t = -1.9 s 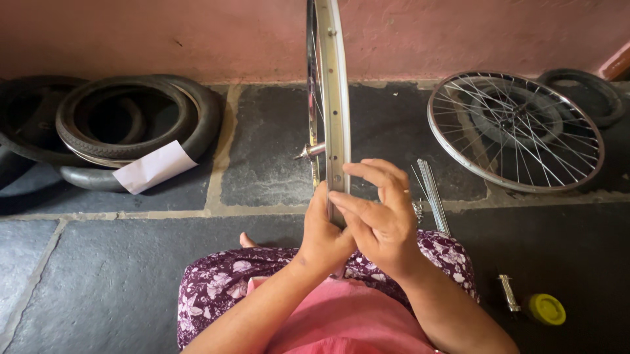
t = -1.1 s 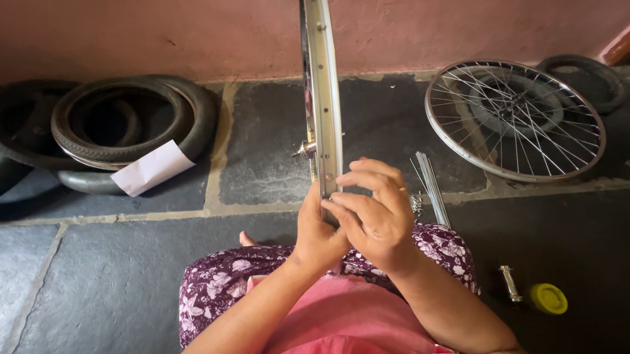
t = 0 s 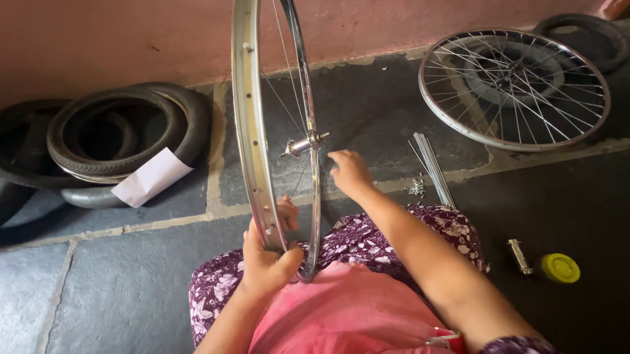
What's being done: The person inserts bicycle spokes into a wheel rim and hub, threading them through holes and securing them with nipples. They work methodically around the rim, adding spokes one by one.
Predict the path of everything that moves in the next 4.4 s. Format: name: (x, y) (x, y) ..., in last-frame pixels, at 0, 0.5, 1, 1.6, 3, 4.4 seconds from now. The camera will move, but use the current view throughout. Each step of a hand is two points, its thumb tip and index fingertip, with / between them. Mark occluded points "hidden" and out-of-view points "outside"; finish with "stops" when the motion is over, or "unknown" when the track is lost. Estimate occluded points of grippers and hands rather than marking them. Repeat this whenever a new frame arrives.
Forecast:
partly spoked silver bicycle rim with hub: (285, 143) (292, 110) (298, 96) (301, 126) (306, 135) (305, 89)
left hand: (292, 245)/(290, 221) (285, 143)/(282, 107) (309, 178)/(296, 154) (322, 184)/(303, 159) (321, 195)/(299, 202) (289, 99)/(282, 90)
right hand: (332, 167)/(328, 151) (327, 169)/(323, 158) (331, 164)/(325, 164) (343, 163)/(337, 159) (315, 184)/(307, 170) (426, 159)/(426, 156)

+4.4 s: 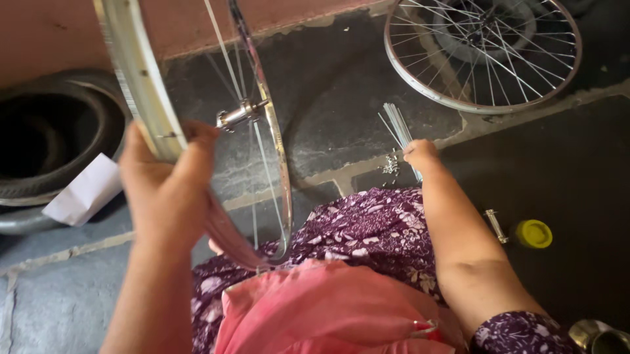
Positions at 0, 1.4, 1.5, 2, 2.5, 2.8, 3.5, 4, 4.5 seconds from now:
partly spoked silver bicycle rim with hub: (224, 118) (241, 163) (236, 180) (226, 195) (232, 182) (245, 175) (240, 185) (237, 189) (242, 182)
small metal spoke nipple: hidden (262, 254) (255, 269) (235, 298) (232, 324) (247, 317) (251, 337) (238, 339) (240, 324)
left hand: (203, 136)/(190, 125) (290, 241)/(274, 213) (289, 253)/(266, 222) (283, 267)/(256, 237) (287, 258)/(259, 223) (297, 258)/(268, 230) (295, 269)/(276, 246) (296, 269)/(272, 251) (294, 259)/(278, 239)
right hand: (401, 147)/(400, 143) (276, 250)/(269, 240) (261, 269)/(252, 260) (247, 287)/(235, 285) (238, 318)/(238, 314) (259, 315)/(236, 314) (245, 338)/(254, 326) (256, 344)/(239, 332) (241, 326)/(247, 321)

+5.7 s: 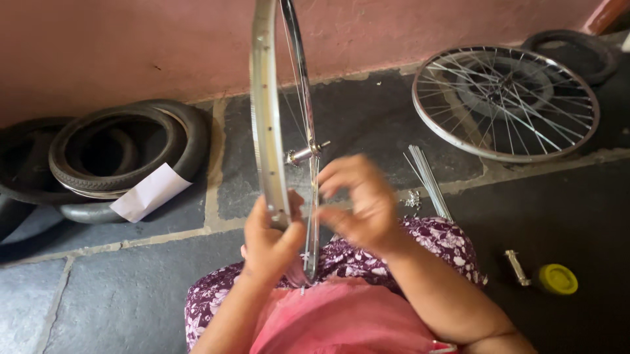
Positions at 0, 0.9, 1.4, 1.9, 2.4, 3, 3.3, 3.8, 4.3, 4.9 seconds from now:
partly spoked silver bicycle rim with hub: (290, 149) (295, 129) (293, 114) (277, 105) (312, 94) (275, 73) (263, 101) (254, 91) (325, 115) (312, 99)
left hand: (299, 221)/(292, 199) (292, 149)/(285, 131) (315, 119)/(309, 118) (295, 109)/(291, 112) (313, 129)/(308, 127) (282, 76)/(283, 77) (284, 104)/(284, 105) (280, 91)/(275, 91) (304, 111)/(300, 113) (302, 119)/(298, 121)
right hand: (321, 208)/(330, 193) (300, 218)/(293, 201) (308, 229)/(299, 226) (317, 168)/(305, 159) (314, 80)/(291, 78) (307, 193)/(304, 188) (304, 198)/(304, 196) (299, 157)/(292, 154) (354, 51)/(323, 53) (328, 139)/(314, 96)

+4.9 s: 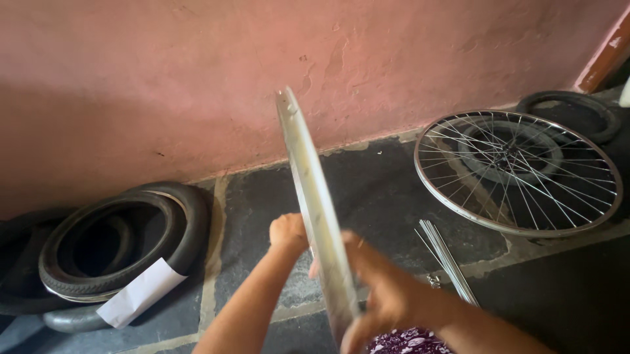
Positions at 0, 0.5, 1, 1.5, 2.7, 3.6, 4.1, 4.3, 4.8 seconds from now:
partly spoked silver bicycle rim with hub: (320, 221) (267, 204) (256, 195) (288, 218) (254, 249) (250, 257) (245, 262) stops
thin steel spoke: hidden hidden hidden hidden hidden (406, 258) (339, 312) (359, 304) (351, 316)
left hand: (308, 228)/(303, 229) (287, 206)/(286, 207) (274, 192)/(274, 193) (295, 215)/(293, 216) (278, 244)/(274, 238) (276, 248)/(272, 243) (278, 249)/(273, 246) stops
right hand: (355, 351)/(325, 256) (313, 339)/(309, 335) (298, 303)/(295, 302) (311, 312)/(297, 314) (462, 265)/(463, 265) (387, 260)/(392, 255) (326, 308)/(330, 307) (342, 299)/(345, 297) (323, 322)/(323, 324)

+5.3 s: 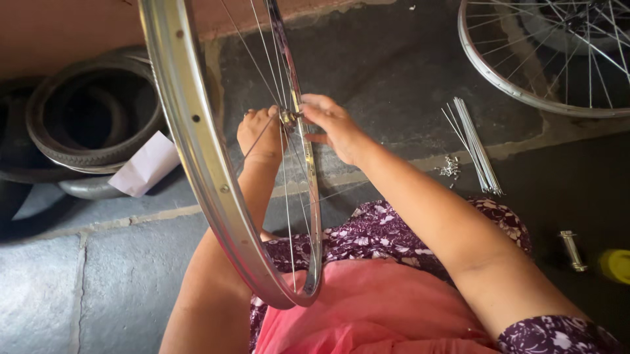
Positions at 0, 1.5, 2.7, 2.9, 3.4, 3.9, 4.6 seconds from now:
thin steel spoke: (330, 195) hidden (229, 178) (231, 178) (236, 176) (236, 175) (226, 173)
left hand: (284, 113)/(279, 111) (255, 191)/(257, 189) (167, 204)/(171, 202) (166, 204)/(170, 203) (171, 202)/(175, 200) (173, 201)/(177, 198) (223, 161)/(227, 149)
right hand: (306, 108)/(301, 98) (293, 111)/(285, 109) (294, 119)/(286, 116) stops

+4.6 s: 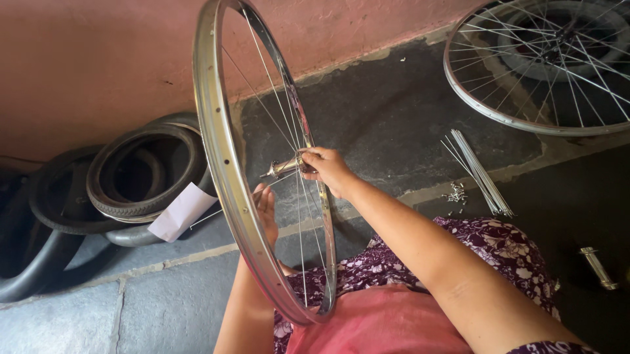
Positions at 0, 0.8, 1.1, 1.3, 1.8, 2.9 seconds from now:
thin steel spoke: (246, 199) (248, 200) (250, 196) (251, 195) (251, 196) (302, 171)
left hand: (245, 193)/(248, 183) (239, 191)/(249, 191) (247, 188)/(250, 186) (249, 191)/(250, 189) (247, 190)/(249, 188) (293, 173)/(292, 149)

